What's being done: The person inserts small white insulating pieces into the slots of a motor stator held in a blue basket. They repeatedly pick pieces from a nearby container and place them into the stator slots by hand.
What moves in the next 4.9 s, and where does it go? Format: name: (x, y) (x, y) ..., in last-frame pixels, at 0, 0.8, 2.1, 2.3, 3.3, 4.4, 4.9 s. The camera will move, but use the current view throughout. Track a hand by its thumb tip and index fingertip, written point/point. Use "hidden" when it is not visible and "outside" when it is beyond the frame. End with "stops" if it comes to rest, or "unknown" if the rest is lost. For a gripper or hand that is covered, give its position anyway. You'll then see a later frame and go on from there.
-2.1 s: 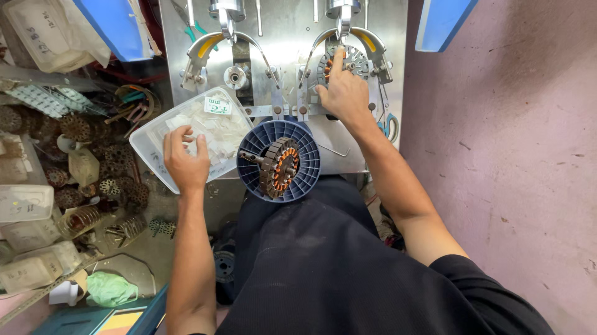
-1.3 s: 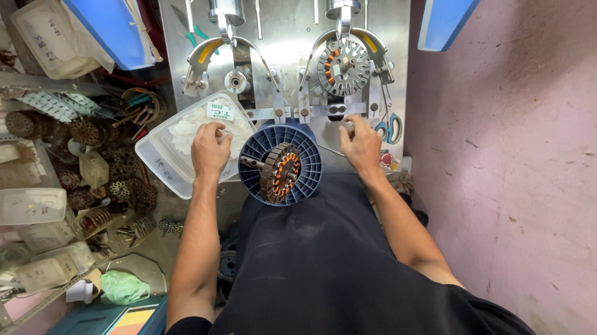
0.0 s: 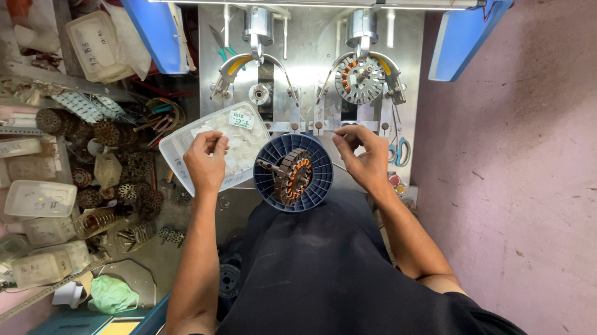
copper-wound motor stator with shaft: (294, 177) (294, 177) (264, 165) (266, 165) (252, 163) (246, 173) (243, 186)
small white insulating piece: hidden (239, 182) (243, 168) (246, 166) (244, 165) hidden hidden
left hand: (226, 137)/(221, 134) (234, 185)/(229, 178) (235, 171)/(237, 164) (241, 170)/(244, 165) (233, 167)/(234, 162) (238, 184)/(235, 167) (203, 212)/(200, 209)
right hand: (335, 137)/(337, 131) (249, 188)/(249, 181) (248, 172)/(245, 166) (249, 172)/(246, 165) (251, 173)/(248, 165) (257, 145)/(259, 138) (218, 147)/(189, 143)

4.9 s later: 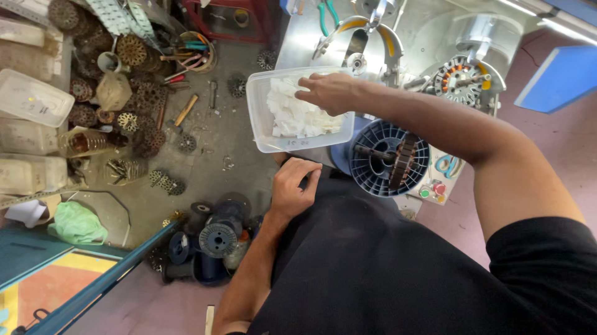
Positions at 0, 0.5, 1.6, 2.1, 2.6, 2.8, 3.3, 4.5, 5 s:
copper-wound motor stator with shaft: (404, 161) (404, 161) (404, 161) (404, 161) (404, 161) (404, 161) (404, 161) (404, 161) (388, 151)
small white insulating piece: hidden hidden hidden (282, 117) (301, 115) (321, 117) (404, 137) (392, 152) (402, 144)
bunch of white insulating pieces: hidden hidden (319, 105) (334, 101) (348, 92) (389, 93) hidden hidden hidden
left hand: (317, 169)/(318, 166) (292, 162)/(291, 158) (318, 110)/(318, 103) (285, 120)/(284, 115) (299, 118)/(302, 113) (318, 117)/(320, 111) (401, 133)/(403, 126) (381, 151)/(383, 149) (377, 183)/(409, 120)
right hand: (322, 109)/(296, 95) (311, 109)/(296, 105) (299, 82)/(305, 106) (313, 107)/(324, 98) (323, 85)/(333, 94) (364, 69)/(389, 74) (445, 140)/(427, 153) (388, 156)/(401, 147) (403, 149)/(411, 140)

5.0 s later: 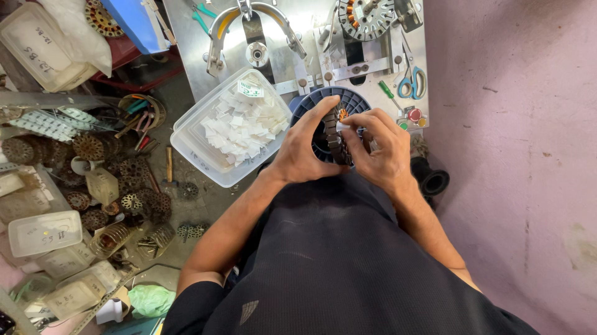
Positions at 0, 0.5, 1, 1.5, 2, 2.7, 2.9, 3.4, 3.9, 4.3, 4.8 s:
copper-wound motor stator with shaft: (337, 136) (336, 135) (338, 134) (340, 126) (343, 117) (343, 117) (343, 117) (343, 117) (333, 130) stops
bunch of white insulating pieces: hidden hidden hidden (371, 139) (384, 143) hidden hidden hidden hidden hidden (384, 129)
small white insulating piece: hidden hidden hidden hidden hidden (370, 135) (376, 131) (367, 139) (345, 117) (333, 123) (337, 129)
left hand: (346, 168)/(335, 97) (346, 161)/(338, 102) (325, 140)/(333, 110) (375, 165)/(373, 149) (391, 153)/(381, 145) (373, 127)/(363, 125) (380, 135)/(372, 127) (360, 145)/(360, 143) (351, 165)/(319, 91) (352, 157)/(326, 99) (354, 163)/(325, 101)
right hand: (346, 130)/(347, 119) (343, 137)/(340, 124) (344, 136)/(346, 129) (391, 93)/(358, 110) (396, 98)/(359, 116) (375, 141)/(376, 132) (378, 132)/(379, 125) (368, 145)/(373, 137) (349, 122)/(348, 107) (337, 127)/(334, 120) (344, 130)/(345, 122)

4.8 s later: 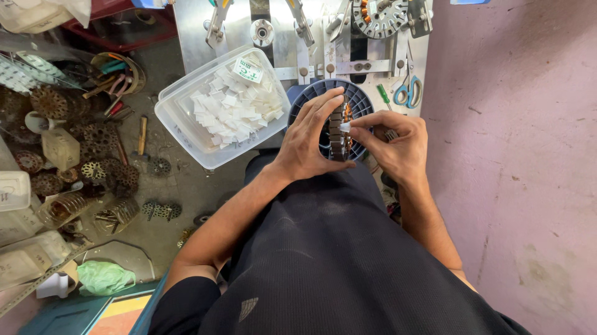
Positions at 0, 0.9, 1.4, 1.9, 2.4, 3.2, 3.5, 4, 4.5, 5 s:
copper-wound motor stator with shaft: (339, 130) (339, 115) (339, 115) (339, 115) (339, 115) (339, 115) (345, 125) stops
bunch of white insulating pieces: (392, 135) hidden hidden (430, 127) (440, 122) hidden hidden (391, 138) (383, 139) (385, 132)
small white insulating piece: hidden hidden hidden (399, 128) (403, 116) (397, 120) (393, 111) (359, 121) (352, 120) (351, 116)
left hand: (355, 164)/(340, 98) (359, 160)/(356, 120) (386, 155)/(388, 151) (399, 120)/(395, 118) (401, 122)/(399, 115) (393, 129)/(395, 121) (372, 163)/(355, 75) (362, 150)/(348, 90) (355, 153)/(344, 92) (332, 125)/(332, 118)
right hand: (352, 129)/(355, 122) (385, 103)/(367, 114) (408, 88)/(381, 112) (409, 128)/(403, 121) (407, 121)/(415, 110) (395, 125)/(403, 107) (393, 116)/(400, 100) (361, 123)/(365, 110) (358, 118)/(360, 111) (355, 126)/(357, 104)

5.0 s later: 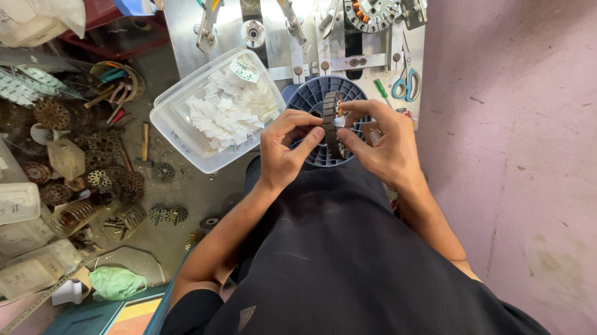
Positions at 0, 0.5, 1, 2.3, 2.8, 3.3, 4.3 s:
copper-wound motor stator with shaft: (334, 126) (336, 125) (353, 117) (353, 117) (353, 117) (353, 117) (342, 128)
small white insulating piece: hidden hidden hidden (398, 114) (403, 119) (373, 130) (349, 126)
left hand: (322, 131)/(321, 124) (323, 125)/(323, 118) (392, 136)/(392, 128) (402, 120)/(398, 108) (395, 126)/(402, 117) (369, 133)/(370, 131) (362, 159)/(342, 99)
right hand: (344, 131)/(346, 110) (343, 126)/(343, 117) (395, 96)/(351, 107) (400, 116)/(398, 110) (405, 126)/(409, 116) (374, 133)/(378, 114) (350, 130)/(349, 117)

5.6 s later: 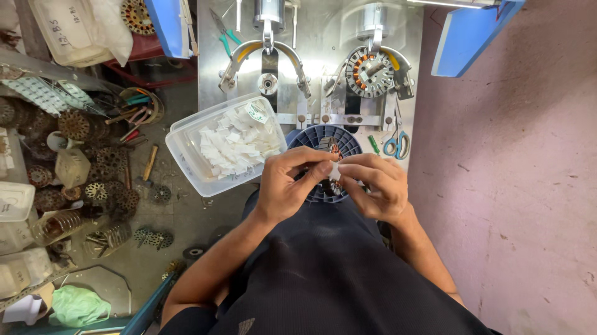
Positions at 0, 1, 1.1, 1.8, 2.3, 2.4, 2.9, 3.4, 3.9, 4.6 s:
small white insulating piece: (335, 170) (339, 171) (339, 171) (337, 168) (334, 174) (331, 174) (333, 153) (334, 162) (331, 163) hidden
left hand: (331, 166)/(334, 157) (337, 174)/(335, 167) (339, 174)/(336, 166) (335, 167)/(334, 161) (327, 178)/(326, 178) (326, 177)/(323, 177) (341, 201)/(331, 132) (342, 194)/(335, 137) (316, 167)/(318, 161) (317, 169)/(316, 157)
right hand: (340, 178)/(350, 164) (343, 171)/(348, 167) (343, 172)/(349, 166) (344, 170)/(347, 164) (336, 179)/(340, 172) (331, 178)/(334, 164) (338, 157)/(337, 146) (337, 169)/(334, 156) (336, 169)/(336, 162) (337, 161)/(334, 154)

